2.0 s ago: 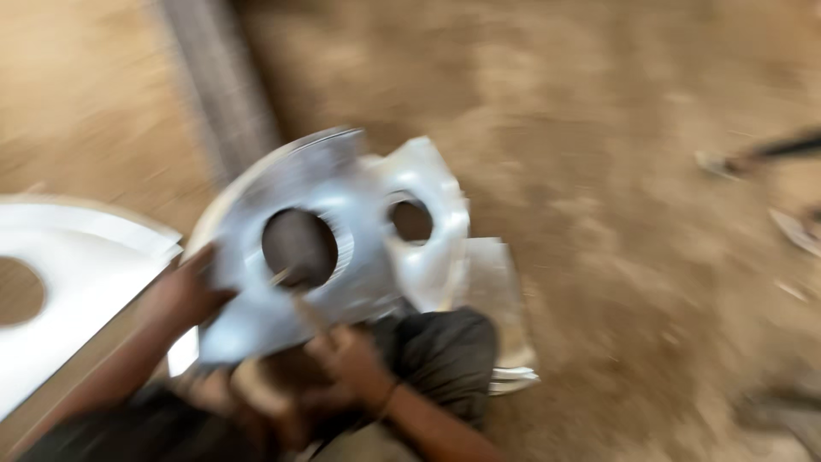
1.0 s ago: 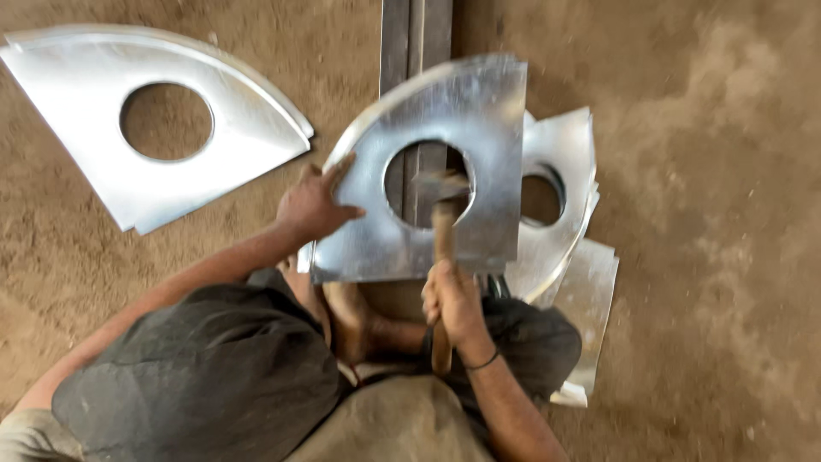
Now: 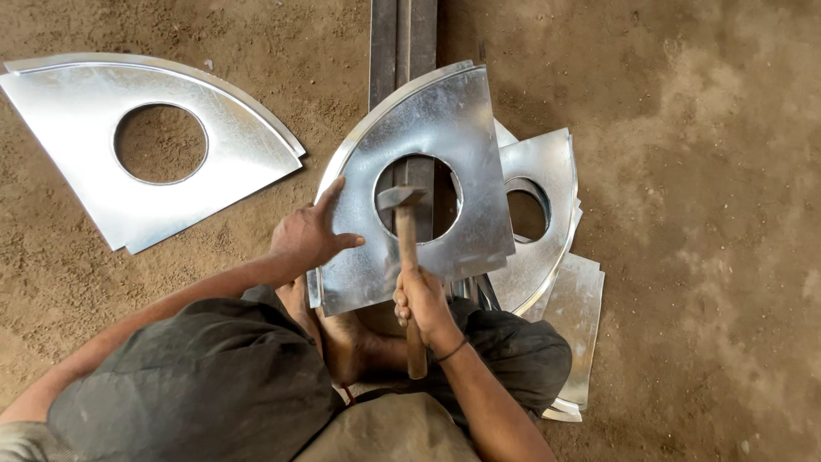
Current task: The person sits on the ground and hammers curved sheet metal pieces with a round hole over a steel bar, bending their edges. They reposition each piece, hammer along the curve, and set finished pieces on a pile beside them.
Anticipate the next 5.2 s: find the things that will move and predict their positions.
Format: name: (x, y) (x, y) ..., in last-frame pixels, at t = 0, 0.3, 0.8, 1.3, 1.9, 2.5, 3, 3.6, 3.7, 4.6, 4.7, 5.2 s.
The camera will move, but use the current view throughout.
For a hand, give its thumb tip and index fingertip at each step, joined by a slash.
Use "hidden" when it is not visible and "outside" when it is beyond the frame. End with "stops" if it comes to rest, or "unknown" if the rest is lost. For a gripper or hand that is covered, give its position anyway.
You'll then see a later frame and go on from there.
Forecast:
hammer with wooden handle: (408, 254) (400, 255) (440, 254) (415, 282) (456, 254) (414, 270) (416, 258) (430, 258) (412, 255) (419, 248) stops
left hand: (362, 246)/(338, 177) (362, 245)/(338, 178) (363, 247)/(338, 180) (350, 217)/(347, 156) (358, 233)/(350, 177) (368, 245)/(351, 187) (352, 211)/(352, 164) (355, 233)/(342, 183) (357, 233)/(343, 182) (342, 218)/(333, 178) (344, 194)/(341, 169) (350, 175)/(346, 116)
right hand: (412, 267)/(401, 293) (408, 261)/(400, 285) (435, 273)/(425, 296) (417, 293)/(413, 308) (439, 270)/(425, 289) (413, 275)/(408, 295) (419, 272)/(409, 292) (427, 264)/(416, 282) (411, 267)/(407, 288) (416, 250)/(410, 268) (415, 251)/(411, 269) (419, 254)/(417, 269)

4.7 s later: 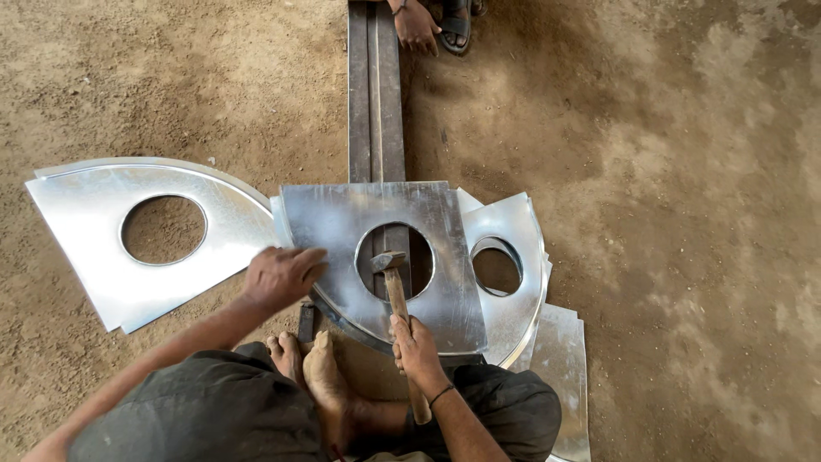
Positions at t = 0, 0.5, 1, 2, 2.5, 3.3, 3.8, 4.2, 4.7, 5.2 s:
hammer with wooden handle: (400, 314) (403, 312) (405, 304) (398, 338) (388, 305) (403, 293) (395, 297) (376, 305) (372, 306) (375, 316)
left hand: (327, 270)/(324, 248) (331, 253)/(326, 203) (326, 263)/(323, 209) (333, 281)/(319, 227) (335, 296)/(319, 236) (336, 307)/(311, 243) (332, 323)/(305, 264) (332, 318)/(303, 258) (334, 321)/(319, 260) (322, 317)/(317, 287)
right hand: (395, 317)/(394, 335) (398, 319)/(398, 334) (406, 325)/(404, 341) (399, 347)/(400, 363) (387, 320)/(388, 339) (400, 308)/(394, 327) (392, 309)/(387, 319) (373, 313)/(374, 333) (373, 313)/(374, 333) (375, 321)/(373, 338)

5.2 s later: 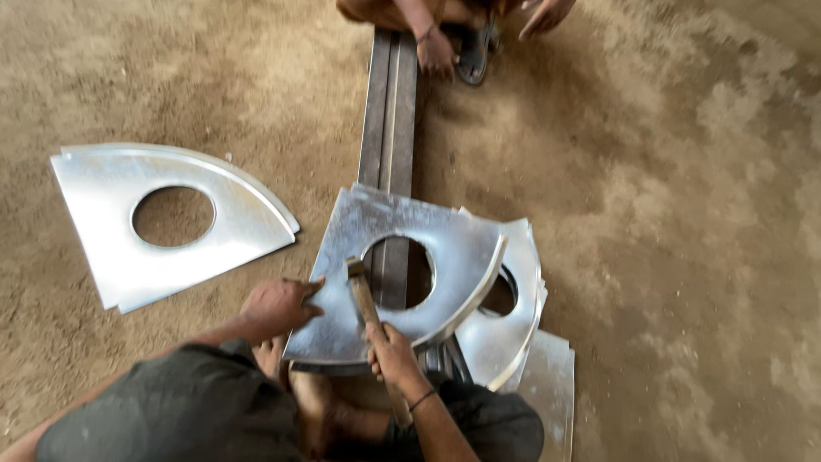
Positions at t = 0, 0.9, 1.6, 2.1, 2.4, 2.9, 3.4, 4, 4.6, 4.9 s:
hammer with wooden handle: (372, 321) (390, 307) (384, 306) (405, 307) (405, 302) (393, 312) (381, 318) (383, 311) (403, 310) (400, 297)
left hand: (321, 315)/(319, 286) (335, 281)/(331, 258) (341, 298)/(330, 287) (340, 308)/(329, 303) (341, 312)/(331, 309) (347, 324)/(344, 321) (349, 347)/(361, 340) (332, 271)/(338, 240) (332, 295)/(331, 259) (331, 300)/(328, 265)
right hand: (371, 324)/(367, 342) (386, 322)/(381, 339) (384, 323)/(379, 343) (394, 318)/(387, 335) (398, 318)/(388, 337) (385, 317)/(379, 335) (377, 332)/(376, 352) (390, 320)/(385, 338) (390, 325)/(386, 344) (396, 319)/(389, 338)

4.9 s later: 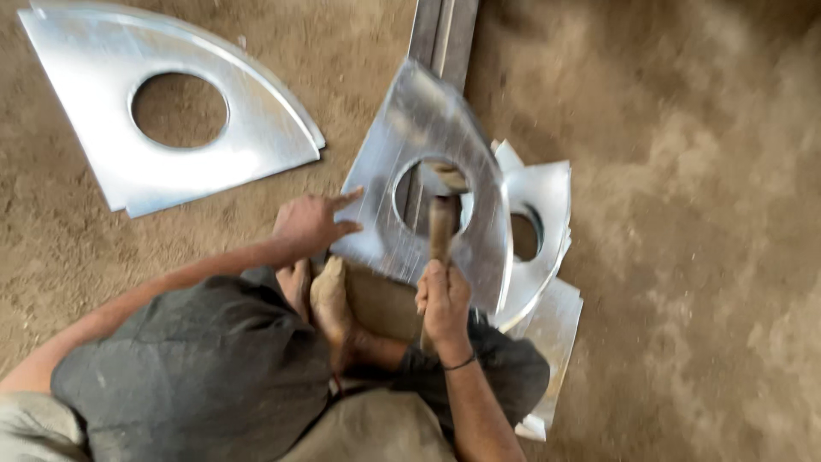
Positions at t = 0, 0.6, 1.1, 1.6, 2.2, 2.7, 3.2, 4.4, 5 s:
hammer with wooden handle: (439, 240) (411, 254) (460, 270) (418, 253) (440, 256) (437, 254) (431, 269) (443, 284) (433, 262)
left hand: (360, 232)/(358, 191) (365, 253)/(366, 202) (370, 189)/(388, 157) (364, 209)/(371, 173) (364, 191)/(364, 149) (359, 189)/(369, 170) (354, 203)/(362, 182) (360, 210)/(368, 160) (356, 226)/(353, 166)
right hand: (432, 263)/(421, 281) (408, 266)/(406, 287) (444, 280)/(430, 286) (421, 263)/(415, 280) (441, 277)/(430, 294) (436, 277)/(428, 295) (428, 281)/(418, 294) (431, 294)/(424, 303) (428, 283)/(421, 301)

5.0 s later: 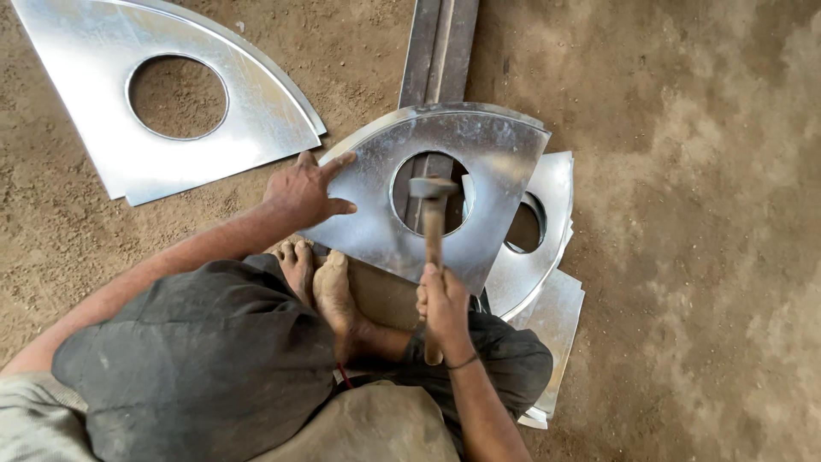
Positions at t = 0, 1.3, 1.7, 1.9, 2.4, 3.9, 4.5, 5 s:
hammer with wooden handle: (434, 250) (442, 261) (436, 257) (441, 246) (442, 237) (435, 235) (423, 268) (422, 238)
left hand: (356, 214)/(352, 153) (355, 247)/(354, 193) (357, 260)/(356, 205) (357, 249)/(357, 197) (362, 210)/(353, 200) (370, 212)/(370, 209) (371, 227)/(369, 224) (368, 204)/(369, 202)

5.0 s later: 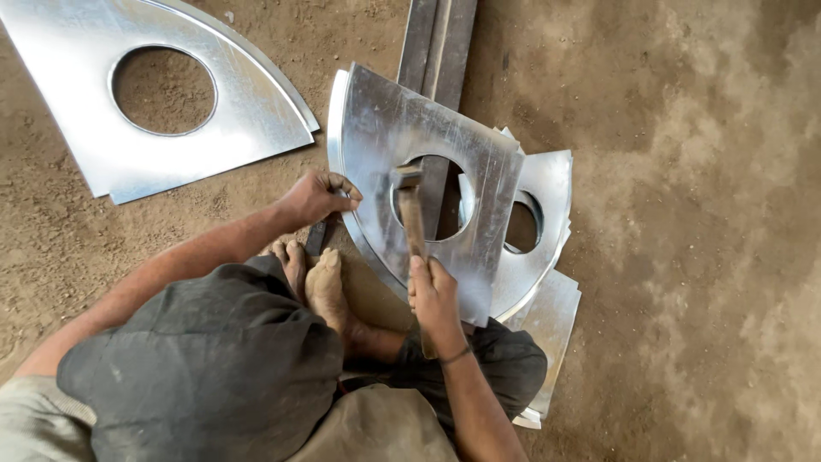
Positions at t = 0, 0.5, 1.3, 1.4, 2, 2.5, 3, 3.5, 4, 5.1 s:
quarter-circle metal sheet with round hole: (427, 194) (424, 191) (426, 198) (429, 197) (427, 181) (438, 171) (348, 153) (349, 125) (356, 124) (323, 93)
hammer with wooden handle: (416, 240) (424, 250) (436, 272) (415, 253) (427, 280) (447, 301) (451, 312) (447, 272) (435, 295) (449, 281)
left hand: (361, 205)/(362, 202) (359, 232)/(363, 229) (347, 188)/(351, 139) (350, 191)/(353, 137) (357, 215)/(327, 183) (356, 212)/(357, 214) (250, 169)/(228, 170) (347, 140)/(318, 126) (374, 198)/(348, 163) (362, 190)/(339, 155)
right hand: (415, 262)/(409, 280) (417, 266)/(411, 281) (428, 289)/(419, 303) (418, 272)/(412, 284) (424, 298)/(422, 313) (433, 324)/(430, 336) (437, 334)/(435, 345) (440, 286)/(435, 296) (428, 325)/(427, 339) (447, 296)/(439, 314)

